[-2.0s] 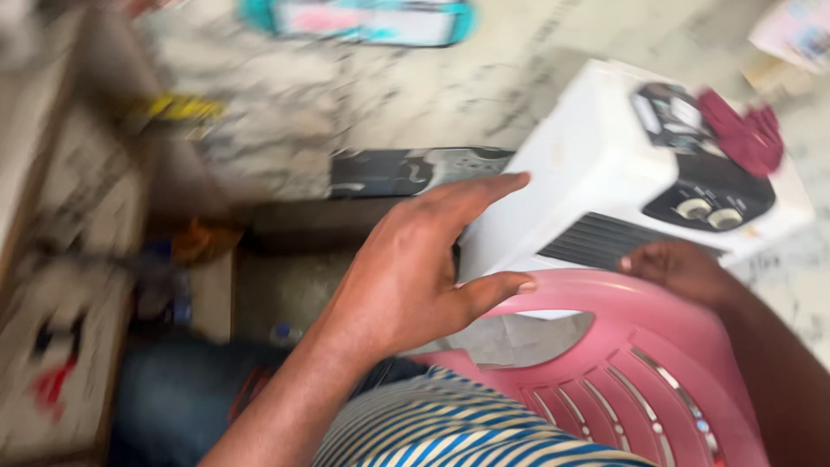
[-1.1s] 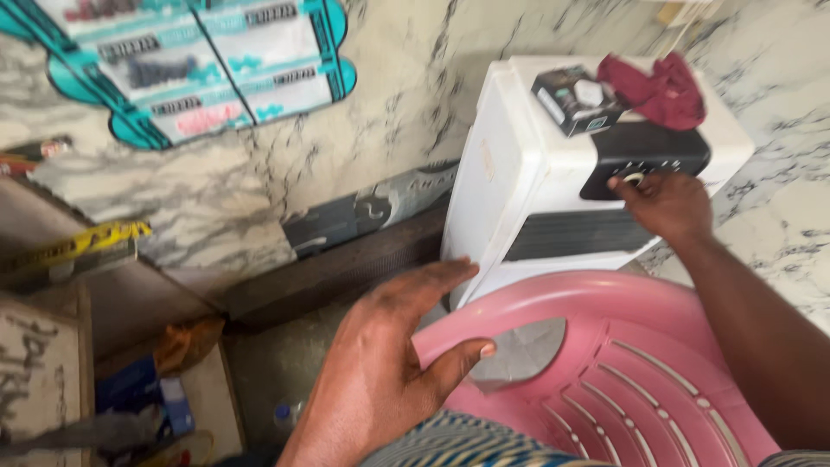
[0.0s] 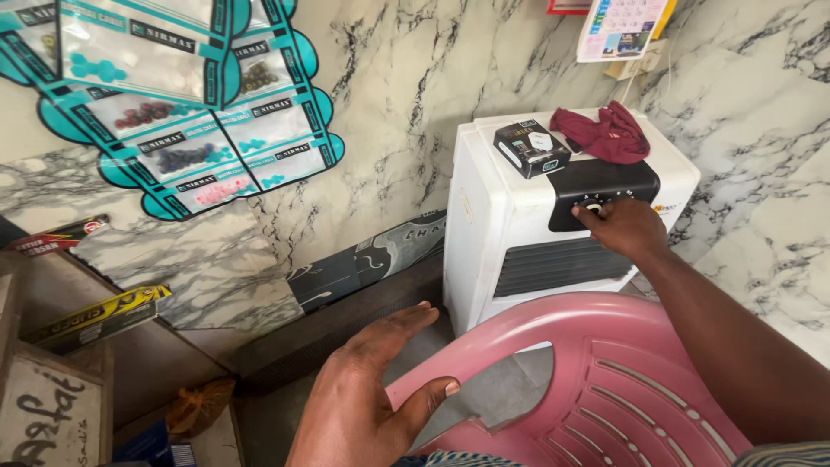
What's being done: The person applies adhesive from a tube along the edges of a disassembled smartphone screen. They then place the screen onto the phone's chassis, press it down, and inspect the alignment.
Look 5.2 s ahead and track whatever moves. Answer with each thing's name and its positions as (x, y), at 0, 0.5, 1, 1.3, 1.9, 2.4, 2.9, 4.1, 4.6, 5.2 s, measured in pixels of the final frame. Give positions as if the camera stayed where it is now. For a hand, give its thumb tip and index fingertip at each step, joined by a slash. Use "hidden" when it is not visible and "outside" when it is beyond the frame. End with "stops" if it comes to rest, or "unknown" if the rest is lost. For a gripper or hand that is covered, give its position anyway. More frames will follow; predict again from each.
round white air cooler knob: (624, 208) (645, 218) (669, 231) hidden hidden hidden hidden hidden hidden hidden
left hand: (446, 390)/(427, 317) (461, 418)/(437, 338) (410, 460)/(389, 380) outside/(476, 424) outside unknown
right hand: (574, 213)/(601, 243) (593, 210)/(628, 240) outside (499, 311)/(482, 297) outside outside outside outside outside unknown

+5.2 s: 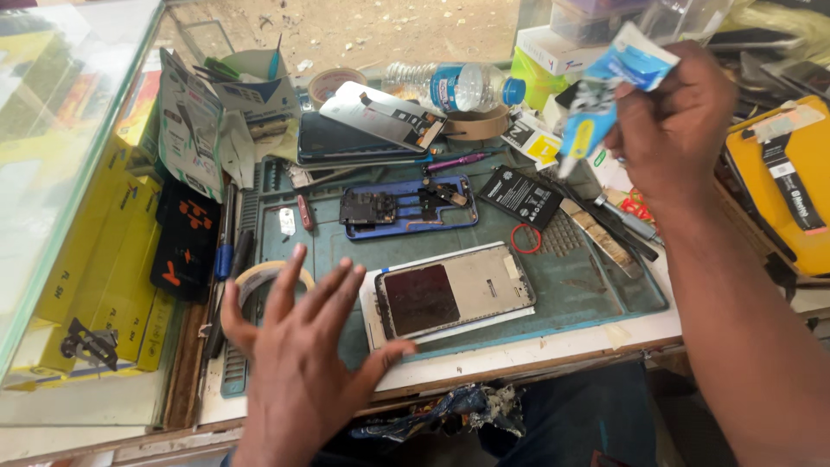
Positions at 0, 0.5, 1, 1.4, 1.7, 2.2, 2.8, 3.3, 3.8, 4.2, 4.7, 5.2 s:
blue and white adhesive tube: (606, 99) (470, 152) (463, 148) (447, 148) (464, 141) (447, 150) (455, 164) (461, 152) stops
small white tube cap: (565, 169) (447, 226) (410, 196) (391, 188) (396, 177) (402, 198) (398, 194) (409, 177) stops
left hand: (410, 344)/(357, 269) (445, 226)/(426, 212) (417, 204)/(406, 192) (398, 187)/(390, 178) (414, 188)/(389, 163) (424, 205)/(427, 155) (430, 205)/(434, 153) (412, 185)/(401, 173) stops
right hand: (624, 85)/(633, 80) (480, 140)/(486, 118) (512, 131)/(465, 121) (490, 139)/(485, 134) (505, 133)/(501, 111) (485, 148)/(480, 126) (479, 180)/(458, 152) (478, 165)/(474, 148) stops

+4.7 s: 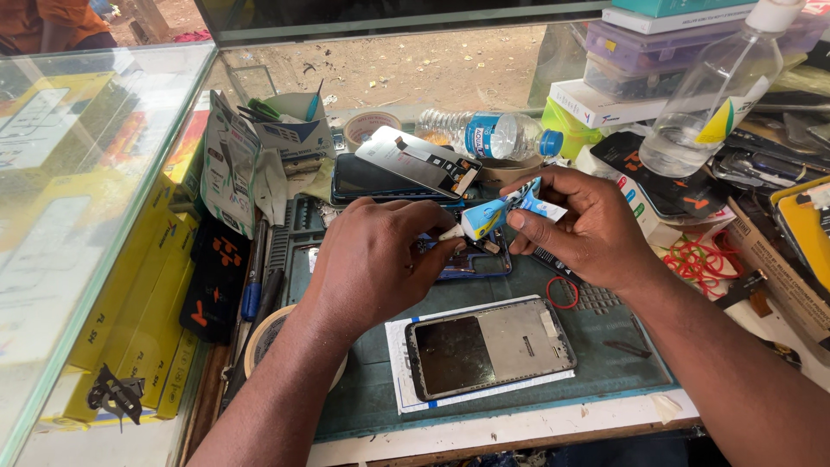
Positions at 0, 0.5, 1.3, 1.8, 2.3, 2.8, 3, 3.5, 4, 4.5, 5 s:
blue and white adhesive tube: (504, 208) (503, 207) (503, 225) (504, 225) (506, 222) (517, 204) (515, 207) (507, 213) (507, 215) (499, 225) (508, 208)
left hand: (455, 244)/(443, 233) (455, 242)/(441, 232) (451, 236)/(439, 231) (452, 226)/(428, 251) (457, 226)/(424, 251) (341, 190)/(321, 211) (300, 247)/(305, 239) (364, 233)/(364, 217) (441, 250)/(434, 226) (430, 236)/(421, 233) (424, 225)/(417, 226)
right hand: (515, 220)/(507, 198) (516, 221)/(507, 198) (504, 239)/(495, 218) (506, 239)/(499, 217) (510, 238)/(501, 217) (517, 221)/(516, 205) (517, 222)/(513, 203) (511, 227)/(507, 206) (507, 232)/(501, 212) (502, 239)/(497, 217) (507, 224)/(505, 203)

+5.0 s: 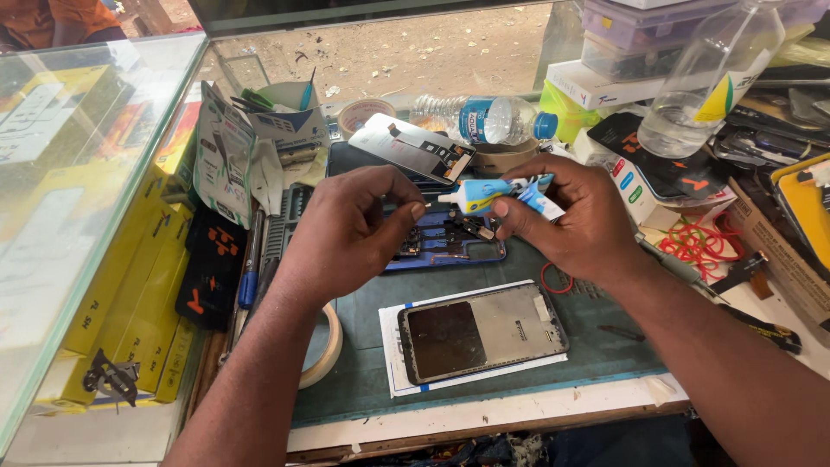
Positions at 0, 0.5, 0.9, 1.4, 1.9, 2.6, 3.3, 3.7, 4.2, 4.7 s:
blue and white adhesive tube: (502, 193) (499, 202) (493, 214) (497, 208) (497, 209) (491, 217) (506, 199) (518, 179) (551, 148) (507, 146)
left hand: (417, 211)/(410, 212) (420, 220)/(411, 215) (425, 225)/(413, 220) (427, 226)/(423, 224) (426, 223)/(425, 227) (418, 236)/(414, 234) (418, 208)/(417, 201) (384, 162)/(363, 201) (496, 202)/(461, 159) (495, 118)/(486, 148)
right hand: (501, 209)/(500, 188) (497, 218)/(496, 198) (491, 230)/(495, 214) (498, 223)/(493, 201) (500, 223)/(495, 201) (494, 233)/(491, 211) (508, 214)/(502, 193) (517, 195)/(503, 168) (557, 159)/(537, 113) (517, 188)/(492, 188)

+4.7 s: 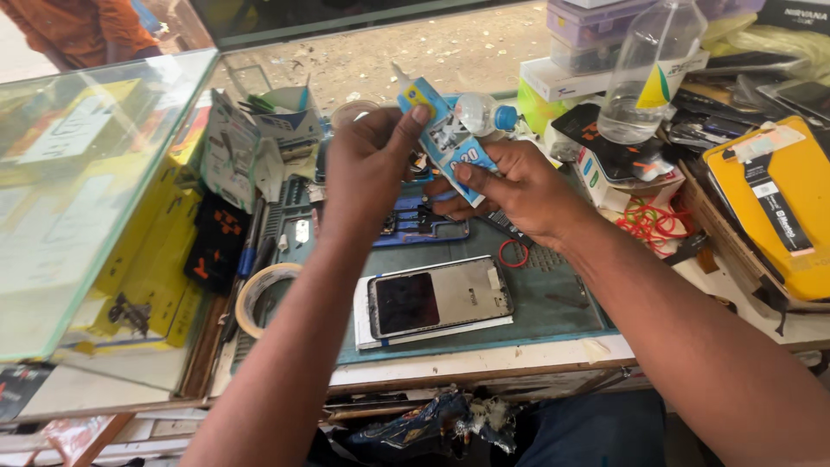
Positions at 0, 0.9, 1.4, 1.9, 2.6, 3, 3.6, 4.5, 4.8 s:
blue and white adhesive tube: (445, 135) (453, 153) (454, 152) (446, 138) (454, 154) (423, 156) (447, 148) (454, 185) (419, 211)
left hand: (425, 111)/(428, 137) (446, 186)/(431, 206) (447, 193)/(426, 216) (437, 169)/(425, 208) (447, 177)/(432, 208) (414, 162)/(424, 173) (428, 189)/(447, 201) (380, 372)/(367, 336) (376, 367)/(356, 327)
right hand: (457, 170)/(441, 172) (463, 175)/(453, 189) (455, 175)/(443, 177) (448, 183)/(436, 186) (463, 165)/(447, 182) (451, 197)/(443, 166) (459, 185)/(463, 175) (451, 196)/(448, 191) (419, 221)/(403, 202)

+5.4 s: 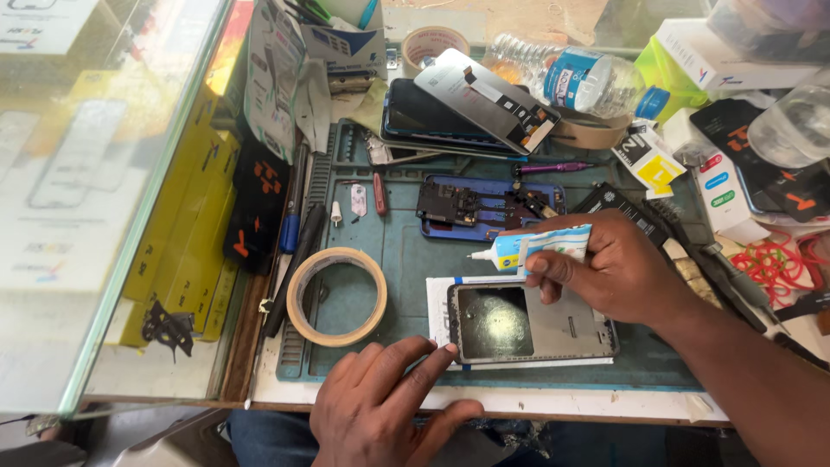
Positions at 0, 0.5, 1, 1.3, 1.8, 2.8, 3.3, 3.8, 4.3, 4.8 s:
blue and white adhesive tube: (537, 248) (519, 276) (513, 289) (512, 290) (512, 289) (509, 287) (510, 287) (510, 290) (509, 286) (519, 291)
left hand: (476, 407)/(445, 348) (477, 412)/(451, 354) (473, 400)/(448, 353) (475, 401)/(450, 353) (475, 399)/(450, 352) (473, 400)/(448, 353) (472, 398)/(450, 350) (474, 394)/(452, 352) (485, 369)/(445, 354) (483, 371)/(447, 349)
right hand: (534, 263)/(509, 244) (513, 296)/(493, 267) (507, 312)/(490, 282) (506, 313)/(489, 285) (507, 310)/(488, 280) (504, 307)/(483, 278) (505, 307)/(485, 275) (504, 305)/(486, 274) (503, 300)/(485, 271) (511, 305)/(498, 273)

